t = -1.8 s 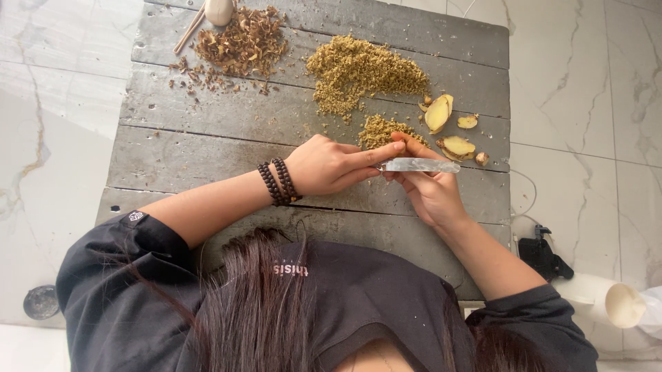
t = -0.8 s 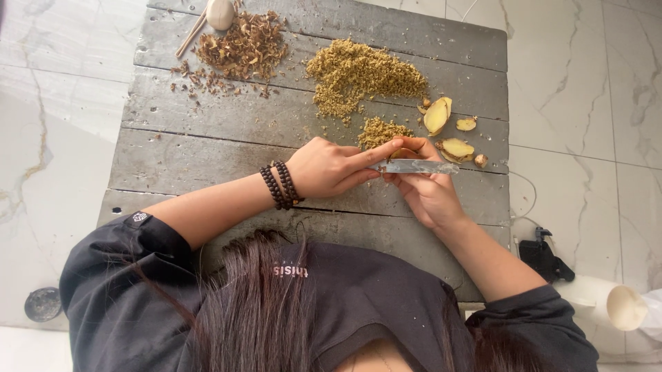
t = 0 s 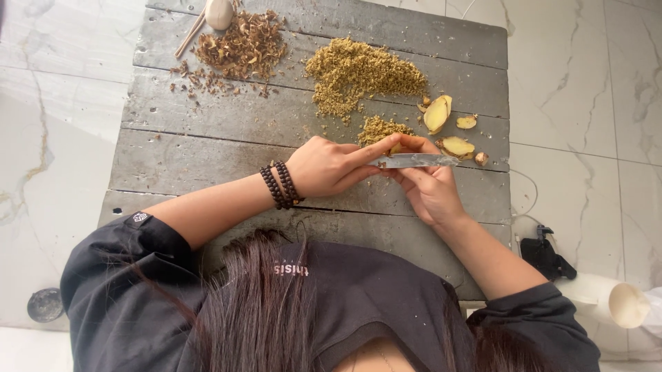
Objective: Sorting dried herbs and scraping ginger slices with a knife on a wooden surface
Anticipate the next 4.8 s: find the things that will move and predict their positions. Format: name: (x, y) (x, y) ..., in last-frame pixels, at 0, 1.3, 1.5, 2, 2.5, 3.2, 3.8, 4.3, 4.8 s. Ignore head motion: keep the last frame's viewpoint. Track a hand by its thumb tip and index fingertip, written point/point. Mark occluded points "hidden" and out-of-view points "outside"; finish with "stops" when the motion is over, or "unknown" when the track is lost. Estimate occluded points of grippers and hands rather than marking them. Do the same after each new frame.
knife with yellow handle: (391, 161) (390, 166) (391, 161) (390, 154) (244, 42) (387, 133) (392, 153) stops
small ginger slice: (397, 151) (394, 152) (394, 151) (388, 164) (392, 152) (400, 148) (398, 146) (402, 147) (404, 146)
left hand: (375, 170)/(400, 136) (373, 173)/(397, 134) (374, 171)/(398, 135) (373, 163)/(398, 133) (264, 28)/(282, 29) (369, 142)/(384, 118) (374, 166)/(397, 139) stops
right hand: (398, 163)/(401, 137) (394, 166)/(402, 136) (394, 165)/(402, 138) (396, 164)/(398, 140) (398, 160)/(395, 134) (407, 154)/(403, 140) (404, 153)/(408, 141) (412, 152)/(407, 141) (411, 151)/(407, 138)

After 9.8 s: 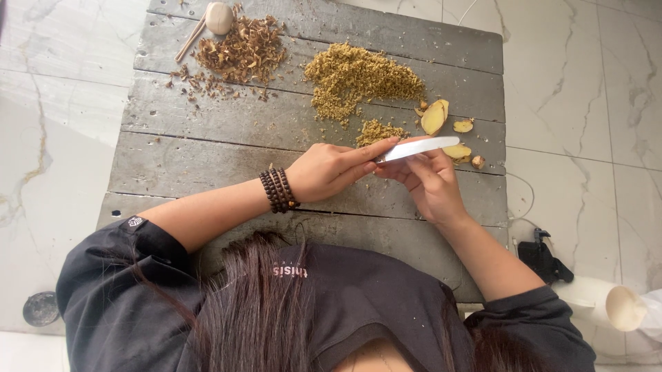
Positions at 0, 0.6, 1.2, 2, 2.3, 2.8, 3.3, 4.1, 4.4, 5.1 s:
right hand: (411, 155)/(401, 144) (407, 156)/(402, 143) (405, 157)/(401, 145) (403, 158)/(397, 151) (393, 162)/(389, 153) (399, 161)/(396, 150) (402, 162)/(401, 147) (402, 161)/(402, 150) (403, 163)/(401, 153) (391, 162)/(392, 152)

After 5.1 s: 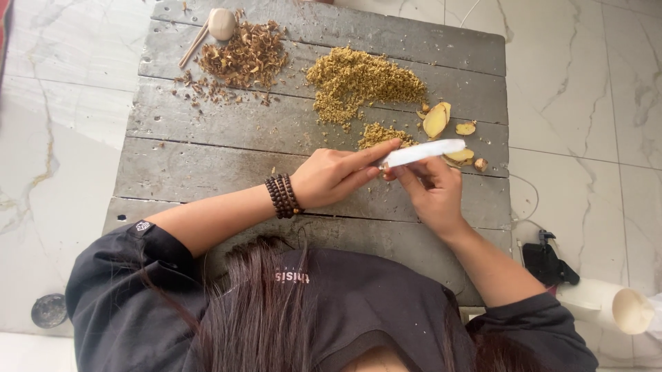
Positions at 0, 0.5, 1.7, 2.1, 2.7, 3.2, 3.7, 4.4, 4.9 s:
knife with yellow handle: (395, 158) (397, 165) (395, 169) (396, 171) (397, 172) (396, 166) (392, 149) (231, 49) (389, 165)
left hand: (376, 171)/(398, 141) (377, 178)/(401, 146) (377, 181)/(392, 130) (376, 182)/(394, 136) (377, 182)/(392, 143) (377, 178)/(392, 145) (370, 162)/(387, 139) (253, 31)/(251, 32) (373, 173)/(391, 134)
right hand: (393, 166)/(394, 156) (395, 164)/(393, 153) (399, 173)/(393, 148) (402, 177)/(392, 151) (398, 179)/(395, 154) (396, 176)/(393, 155) (399, 170)/(386, 160) (407, 160)/(395, 152) (407, 163)/(407, 144)

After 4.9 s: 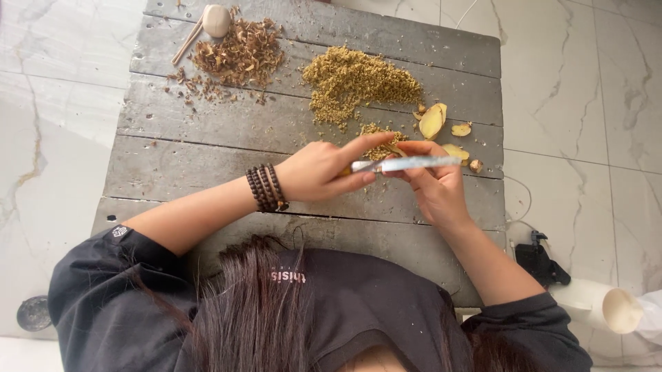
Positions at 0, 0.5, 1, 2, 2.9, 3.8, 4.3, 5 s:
knife with yellow handle: (387, 165) (386, 168) (388, 179) (389, 182) (393, 185) (394, 183) stops
small ginger slice: (397, 152) (393, 155) (391, 165) (390, 168) (388, 174) (377, 167) (382, 165) (385, 174)
left hand: (371, 173)/(389, 135) (370, 177)/(391, 135) (374, 186)/(395, 141) (375, 188)/(395, 143) (376, 192)/(398, 149) (377, 190)/(398, 164) (378, 193)/(400, 158) (374, 188)/(396, 164)
right hand: (404, 164)/(404, 144) (413, 163)/(406, 152) (398, 176)/(393, 152) (399, 170)/(387, 144) (402, 175)/(383, 167) (397, 180)/(383, 169) (399, 181)/(380, 156) (397, 180)/(379, 158)

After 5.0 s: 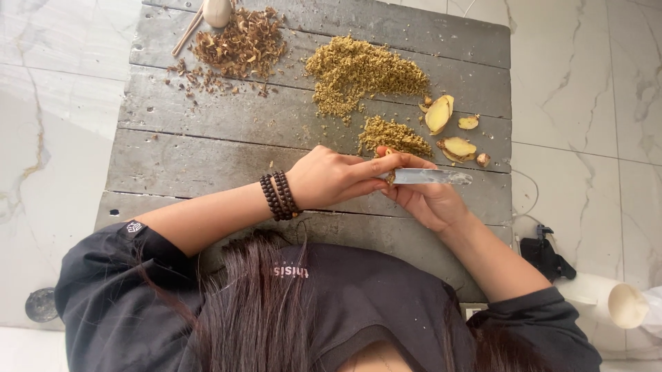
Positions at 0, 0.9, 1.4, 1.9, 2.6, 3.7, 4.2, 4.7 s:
knife with yellow handle: (402, 177) (400, 163) (302, 59) (364, 83) (394, 175) (398, 167) (399, 162) (243, 44)
left hand: (379, 184)/(401, 158) (378, 174)/(398, 146) (311, 83)/(306, 61) (351, 94)/(359, 52) (377, 182)/(403, 134) (377, 179)/(401, 146) (378, 173)/(405, 139) (227, 22)/(261, 29)
right hand: (402, 174)/(384, 152) (396, 177)/(390, 158) (396, 173)/(381, 149) (400, 165)/(385, 142) (405, 175)/(397, 147) (395, 173)/(388, 151) (401, 169)/(394, 151) (397, 172)/(382, 147)

